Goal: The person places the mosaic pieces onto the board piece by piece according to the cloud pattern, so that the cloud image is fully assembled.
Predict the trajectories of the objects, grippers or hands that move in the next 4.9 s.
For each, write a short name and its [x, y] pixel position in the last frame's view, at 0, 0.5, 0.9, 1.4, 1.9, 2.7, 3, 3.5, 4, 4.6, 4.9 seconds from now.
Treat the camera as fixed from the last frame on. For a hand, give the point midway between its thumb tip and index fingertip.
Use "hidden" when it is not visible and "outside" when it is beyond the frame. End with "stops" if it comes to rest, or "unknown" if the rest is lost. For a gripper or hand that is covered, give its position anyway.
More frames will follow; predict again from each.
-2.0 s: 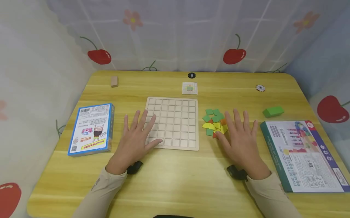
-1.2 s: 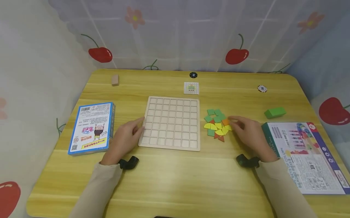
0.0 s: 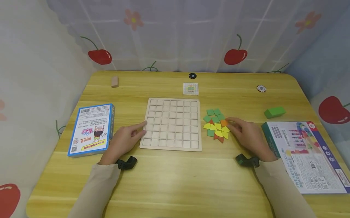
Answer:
orange square mosaic tile: [224, 123] [225, 122] [222, 119] [201, 116] [177, 106] [173, 109] stops
right hand: [228, 122] [230, 122] [226, 120] [205, 117] [181, 106] [177, 108] [176, 108] [177, 107] [177, 108] [178, 107] [191, 105]

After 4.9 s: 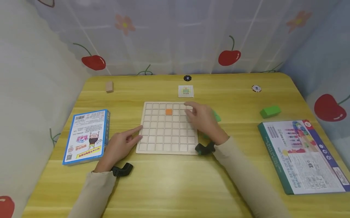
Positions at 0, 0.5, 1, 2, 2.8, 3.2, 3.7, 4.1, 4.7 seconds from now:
yellow curved mosaic tile: [222, 131] [222, 131] [222, 131] [221, 129] [178, 120] [176, 116] [176, 114] stops
right hand: [186, 107] [218, 124] [225, 131] [220, 130] [178, 121] [176, 115] [177, 115] [177, 113] [178, 112]

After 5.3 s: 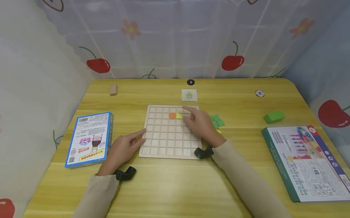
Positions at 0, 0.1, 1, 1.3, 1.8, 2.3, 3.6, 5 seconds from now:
yellow curved mosaic tile: hidden hidden [218, 132] [217, 132] [217, 133] [217, 134] [222, 133] [187, 122]
right hand: [184, 112] [189, 111] [222, 131] [220, 133] [218, 134] [219, 134] [223, 134] [188, 122]

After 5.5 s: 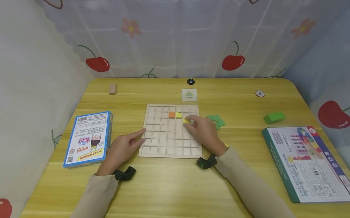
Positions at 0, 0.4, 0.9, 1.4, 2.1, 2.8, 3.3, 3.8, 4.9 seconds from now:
right hand: [186, 121] [188, 121] [198, 117] [222, 137] [226, 146] [228, 145] [226, 143] stops

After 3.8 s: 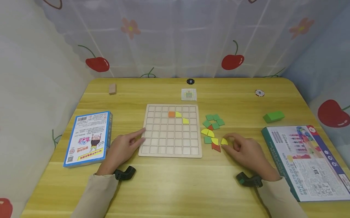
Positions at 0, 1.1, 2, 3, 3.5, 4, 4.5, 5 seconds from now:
yellow curved mosaic tile: [224, 142] [225, 141] [191, 129] [186, 126] stops
right hand: [225, 142] [225, 141] [192, 132] [187, 128] [190, 127] [213, 129] [219, 138] [218, 141]

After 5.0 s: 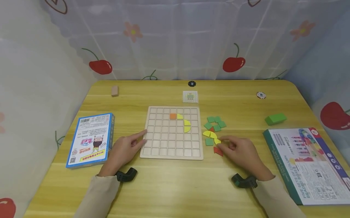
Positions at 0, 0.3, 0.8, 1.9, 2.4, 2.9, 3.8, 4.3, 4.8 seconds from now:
yellow curved mosaic tile: [218, 142] [221, 137] [220, 138] [220, 140] [196, 126] [167, 115] stops
right hand: [220, 143] [225, 142] [222, 140] [222, 140] [198, 126] [170, 114] [170, 115] [186, 101] [210, 132]

